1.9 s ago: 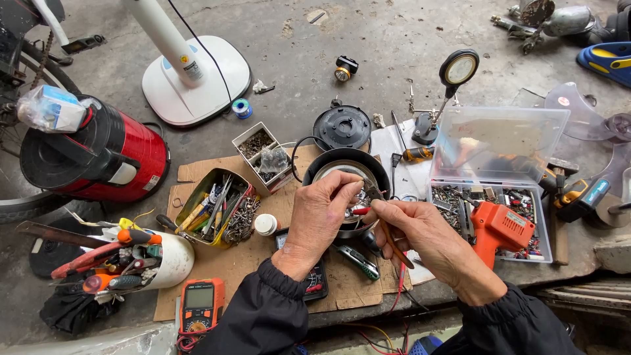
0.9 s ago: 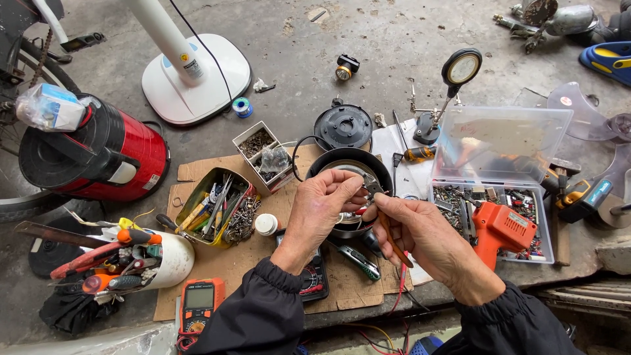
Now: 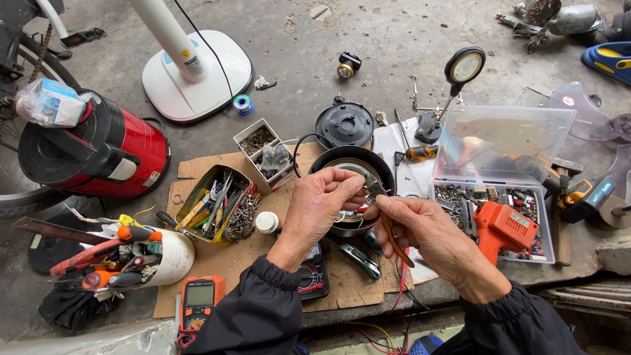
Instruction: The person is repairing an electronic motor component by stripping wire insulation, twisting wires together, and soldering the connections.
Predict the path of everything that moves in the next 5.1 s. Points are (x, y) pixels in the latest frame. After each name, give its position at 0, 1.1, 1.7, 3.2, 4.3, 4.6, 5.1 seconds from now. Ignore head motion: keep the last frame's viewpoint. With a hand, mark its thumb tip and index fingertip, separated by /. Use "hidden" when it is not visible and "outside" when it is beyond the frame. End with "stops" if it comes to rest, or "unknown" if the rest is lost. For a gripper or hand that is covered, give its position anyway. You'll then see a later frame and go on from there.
orange-handled pliers: (385, 215) (391, 213) (403, 215) (447, 271) stops
small thin wire piece: (366, 181) (370, 184) (386, 187) (385, 184) (385, 179) (387, 174) (384, 168)
left hand: (364, 178)/(362, 177) (370, 184)/(370, 183) (384, 185)/(384, 184) (375, 177)/(379, 163) (373, 171)/(376, 162) (384, 173)/(387, 167) (366, 165)/(369, 166)
right hand: (381, 198)/(368, 217) (389, 204)/(381, 227) (401, 202)/(390, 226) (396, 181)/(392, 177) (392, 181)/(389, 183) (396, 169)/(391, 164) (396, 161)/(394, 160)

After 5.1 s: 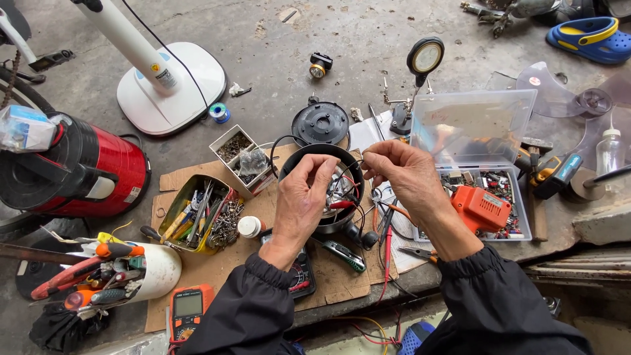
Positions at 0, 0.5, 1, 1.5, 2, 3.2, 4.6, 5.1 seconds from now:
small thin wire piece: (355, 162) (353, 165) (355, 181) (348, 178) (353, 178) (372, 181) hidden hidden
left hand: (333, 161)/(338, 161) (353, 194)/(354, 189) (342, 187)/(348, 181) (338, 186)/(345, 178) (346, 181)/(346, 175) (375, 189)/(367, 174) (249, 321)/(239, 308) (248, 335)/(251, 319)
right hand: (365, 154)/(364, 153) (363, 158)/(357, 150) (366, 181)/(360, 173) (359, 180)/(358, 181) (364, 176)/(359, 171) (379, 186)/(377, 175) (381, 263)/(380, 257) (359, 271)/(354, 249)

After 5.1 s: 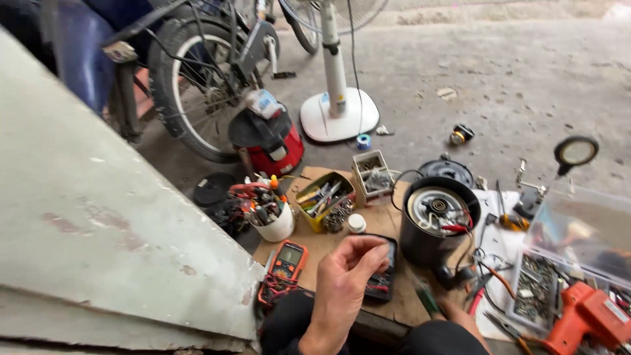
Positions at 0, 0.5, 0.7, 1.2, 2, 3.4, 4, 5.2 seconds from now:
green utility knife: (426, 296) (455, 235) (476, 190) (434, 211) (436, 225) (426, 225) stops
small thin wire piece: hidden hidden (417, 173) (416, 170) (416, 178) (407, 185) (405, 181) (401, 183)
left hand: (387, 248)/(386, 245) (447, 182)/(448, 176) (413, 171)/(418, 168) (412, 174)/(411, 169) (411, 183)/(409, 172) (402, 181)/(403, 184) (402, 179)/(402, 184) (397, 181)/(397, 186)

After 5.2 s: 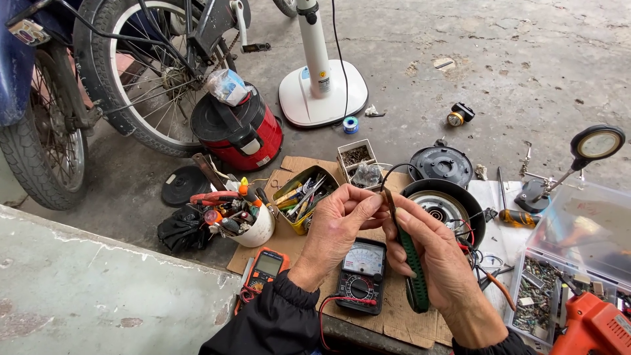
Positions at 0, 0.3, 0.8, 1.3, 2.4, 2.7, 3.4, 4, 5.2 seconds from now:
green utility knife: (409, 254) (411, 252) (409, 260) (418, 255) (381, 269) (382, 273) (391, 267) (390, 272) (398, 261)
small thin wire piece: (384, 198) (385, 198) (381, 201) (390, 201) (345, 210) (346, 210) (356, 204) (360, 210) (365, 202)
left hand: (378, 198)/(378, 201) (377, 199)/(377, 203) (376, 199)/(376, 204) (384, 200)/(383, 206) (340, 212)/(341, 214) (341, 215)/(343, 216) (351, 207)/(351, 211) (351, 213)/(352, 215) (355, 205)/(356, 209)
right hand: (399, 215)/(384, 195) (401, 211)/(381, 200) (395, 216)/(381, 198) (410, 214)/(388, 198) (367, 227)/(350, 201) (370, 228)/(352, 206) (378, 224)/(360, 199) (382, 225)/(361, 206) (388, 215)/(367, 198)

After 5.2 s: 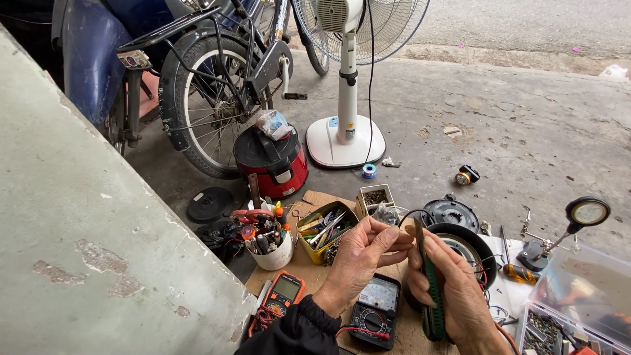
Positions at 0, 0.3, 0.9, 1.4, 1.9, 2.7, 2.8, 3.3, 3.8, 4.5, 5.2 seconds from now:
green utility knife: (430, 283) (420, 278) (418, 272) (415, 277) (415, 275) (410, 275) (409, 276) (408, 273) (407, 274) (405, 274) outside
small thin wire piece: (404, 229) (399, 226) (396, 221) (393, 223) (393, 224) (389, 224) (387, 224) (388, 224) (387, 226) (391, 225) (415, 216)
left hand: (396, 230)/(396, 235) (395, 227)/(395, 233) (388, 223)/(388, 230) (388, 225)/(387, 233) (386, 226)/(387, 232) (382, 224)/(383, 233) (381, 223)/(381, 233) (381, 224)/(380, 234) (383, 226)/(382, 234) (387, 228)/(388, 226) (404, 218)/(409, 218)
right hand: (424, 242)/(404, 227) (412, 241)/(397, 225) (413, 235)/(397, 226) (405, 243)/(391, 228) (409, 237)/(395, 231) (404, 238)/(387, 224) (400, 241)/(386, 223) (403, 238)/(385, 224) (400, 238)/(383, 225) (403, 235)/(384, 224) outside

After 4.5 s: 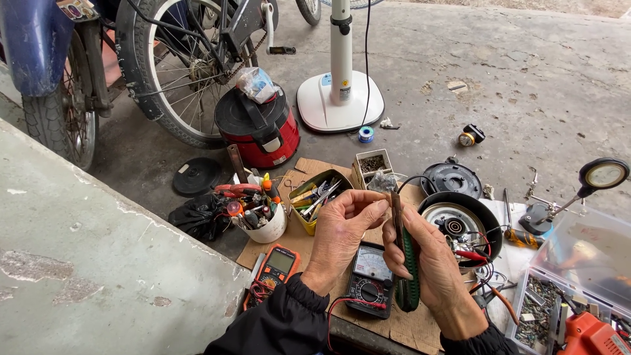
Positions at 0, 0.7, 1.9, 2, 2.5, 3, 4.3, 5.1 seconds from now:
green utility knife: (404, 252) outside (480, 334) stops
orange soldering gun: (591, 335) (591, 335) (605, 351) (612, 345) outside (414, 196) (584, 266) (596, 271)
small thin wire piece: (388, 200) (417, 191) hidden hidden hidden hidden hidden hidden
left hand: (385, 203)/(385, 200) (404, 193)/(409, 192) (337, 171)/(336, 177) (338, 174)/(335, 179) (346, 171)/(342, 177) (335, 174)/(332, 178) (362, 194)/(369, 197) (363, 203)/(360, 204)
right hand: (402, 211)/(382, 198) outside (575, 340)/outside (590, 341)/outside outside (379, 202)/(378, 218) (517, 249)/(527, 237) (529, 256)/(533, 251)

